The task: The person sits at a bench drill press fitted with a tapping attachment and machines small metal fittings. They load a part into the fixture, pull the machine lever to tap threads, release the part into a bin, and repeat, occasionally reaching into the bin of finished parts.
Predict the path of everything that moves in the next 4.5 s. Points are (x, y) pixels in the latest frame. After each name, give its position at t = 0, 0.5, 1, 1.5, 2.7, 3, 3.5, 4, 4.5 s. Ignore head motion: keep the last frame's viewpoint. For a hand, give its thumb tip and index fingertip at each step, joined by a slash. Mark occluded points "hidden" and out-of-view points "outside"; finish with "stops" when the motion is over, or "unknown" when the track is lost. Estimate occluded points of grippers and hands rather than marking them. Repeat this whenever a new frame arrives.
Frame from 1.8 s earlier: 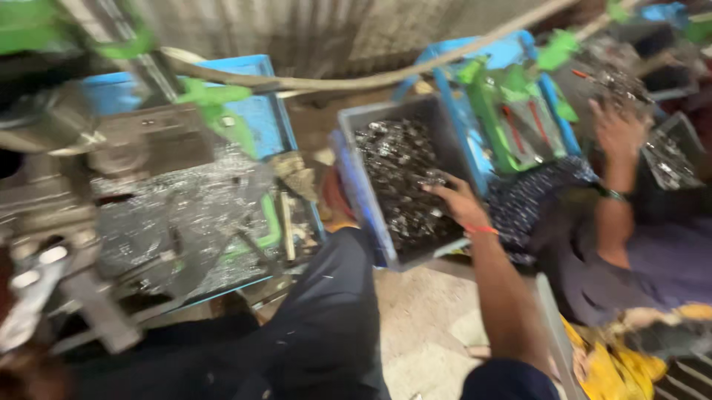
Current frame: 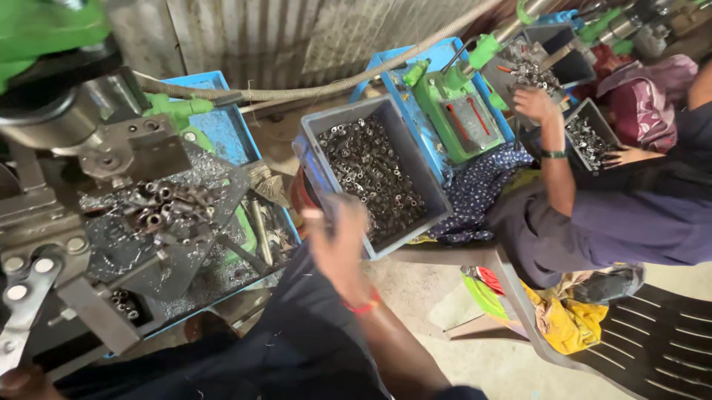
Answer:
grey-blue plastic bin of metal fittings: (375, 176) (373, 176) (384, 192) (387, 185) (379, 188) (379, 187) (376, 185) stops
right hand: (311, 219)/(327, 201) (403, 221)/(400, 217) (430, 226)/(423, 226) (429, 227)/(423, 223) (430, 220)/(427, 214) (425, 223)/(419, 218) (424, 213)/(419, 209) (415, 211)/(415, 215) (360, 216)/(340, 182)

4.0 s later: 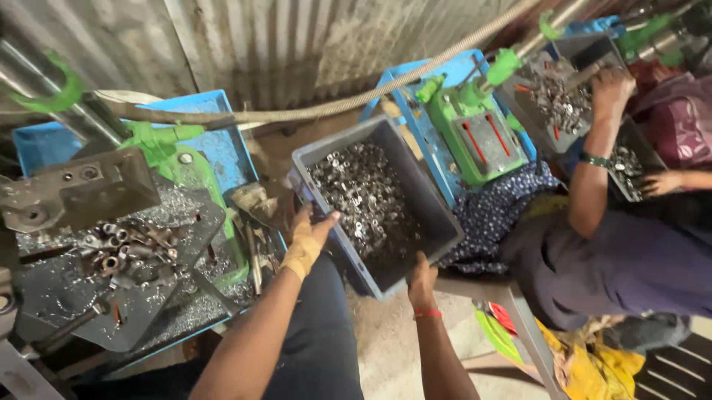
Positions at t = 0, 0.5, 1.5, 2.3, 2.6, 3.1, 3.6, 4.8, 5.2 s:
grey-blue plastic bin of metal fittings: (376, 204) (348, 228) stops
handful of small metal fittings: hidden hidden (387, 214) (164, 219) (160, 230) hidden hidden hidden hidden
small dark metal fitting: hidden hidden hidden hidden hidden (182, 220) (130, 220) hidden hidden
left hand: (340, 209)/(324, 196) (205, 371)/(190, 353) outside outside outside outside outside outside outside
right hand: (420, 239)/(421, 242) (360, 242)/(340, 205) (381, 194)/(380, 192) (151, 231)/(153, 195) (182, 236)/(167, 200) (180, 237)/(170, 212) (145, 229)/(143, 205) outside unknown

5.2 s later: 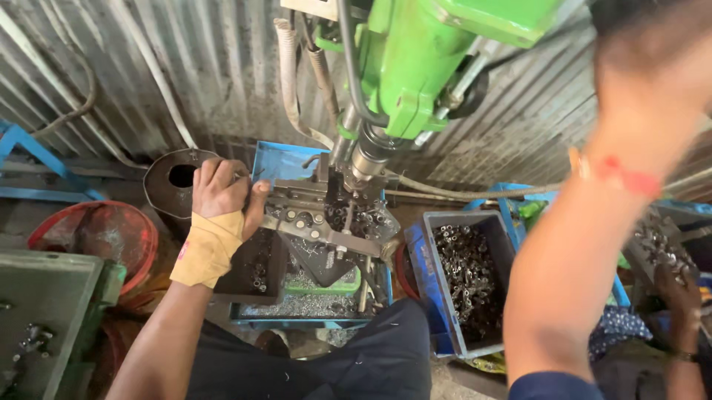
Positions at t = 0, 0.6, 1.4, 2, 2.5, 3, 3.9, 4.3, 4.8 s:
flat steel clamp lever: (267, 222) (263, 220) (263, 222) (268, 251) (267, 266) (267, 266) (280, 246) (278, 246) (275, 242)
drill press feed lever rod: (540, 42) (522, 119) (514, 132) hidden hidden hidden hidden hidden hidden
shallow dark grey plastic tray: (254, 262) (254, 262) (254, 262) (254, 262) (238, 251) (236, 254) (270, 255) stops
left hand: (263, 186)/(251, 189) (261, 183)/(250, 188) (263, 183)/(251, 187) (268, 266)/(256, 251) (222, 298)/(216, 282) (249, 303)/(255, 296) (300, 287)/(298, 263) (297, 268)/(287, 242) (276, 256)/(260, 236)
right hand: outside (657, 191)/(603, 179) (647, 220)/(583, 218) (380, 198)/(369, 202) (351, 298)/(352, 304) (347, 300)/(343, 293) (346, 225)/(351, 213) (353, 222)/(358, 209) (348, 207)/(367, 193)

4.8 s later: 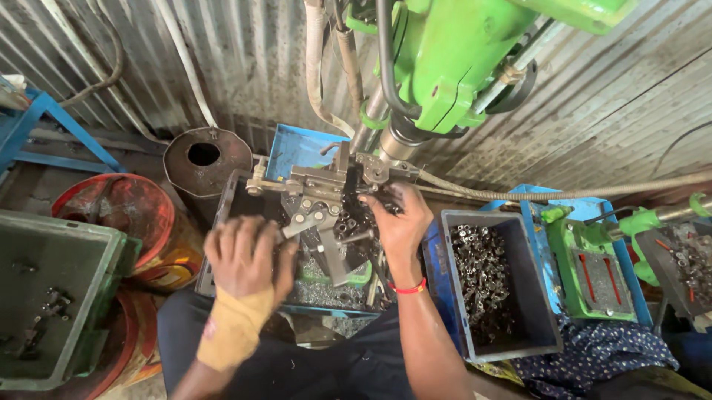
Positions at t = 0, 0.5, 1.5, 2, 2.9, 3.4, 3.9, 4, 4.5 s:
flat steel clamp lever: (289, 230) (285, 209) (283, 210) (283, 210) (284, 229) (281, 237) stops
small dark metal fitting: (378, 198) hidden hidden hidden hidden (362, 198) (346, 274) (363, 260) hidden
left hand: (288, 245)/(274, 223) (281, 179)/(267, 177) (279, 176)/(266, 172) (280, 176)/(265, 172) (272, 234)/(260, 218) (273, 245)/(262, 252) stops
right hand: (365, 199)/(386, 186) (580, 25)/outside outside/(660, 196) outside/(639, 217) (428, 199)/(417, 193) (383, 189)/(373, 190) (342, 276)/(347, 269) (356, 260)/(361, 253) (369, 245)/(363, 230)

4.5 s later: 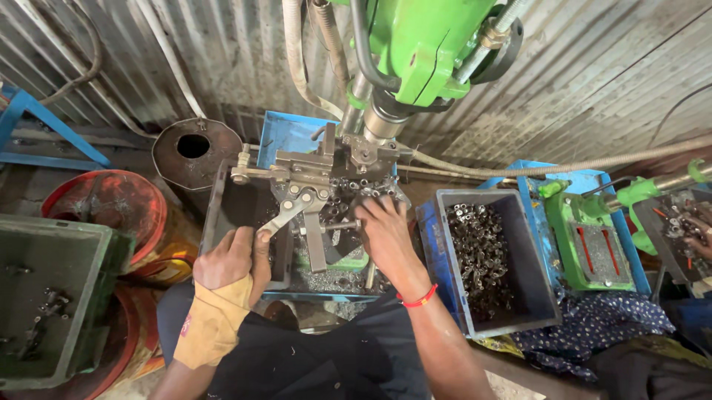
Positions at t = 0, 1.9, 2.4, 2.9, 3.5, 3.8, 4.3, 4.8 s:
flat steel clamp lever: (274, 224) hidden hidden hidden (271, 197) (271, 196) (269, 229) (269, 231)
drill press feed lever rod: hidden hidden hidden hidden (545, 101) (536, 130) hidden hidden
small dark metal fitting: (367, 200) hidden hidden hidden hidden hidden (358, 177) (367, 237)
right hand: (364, 229)/(357, 213) outside/(684, 64) outside/(653, 167) (699, 207)/(613, 198) outside/(620, 217) (672, 220)/(618, 206) (373, 175)/(363, 173) (358, 239)/(362, 229)

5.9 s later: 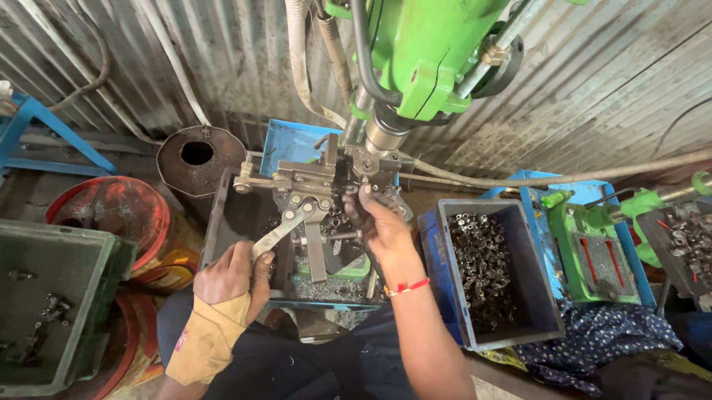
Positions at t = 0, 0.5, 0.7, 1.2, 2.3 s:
flat steel clamp lever: (270, 238) (272, 215) (269, 216) (268, 224) (274, 205)
left hand: (267, 256)/(253, 254) (256, 190)/(252, 158) (254, 194)/(249, 162) (250, 207)/(244, 173) (267, 173)/(256, 170)
right hand: (366, 192)/(362, 191) (438, 163)/(431, 167) (396, 175)/(392, 174) (373, 184)/(363, 181) outside

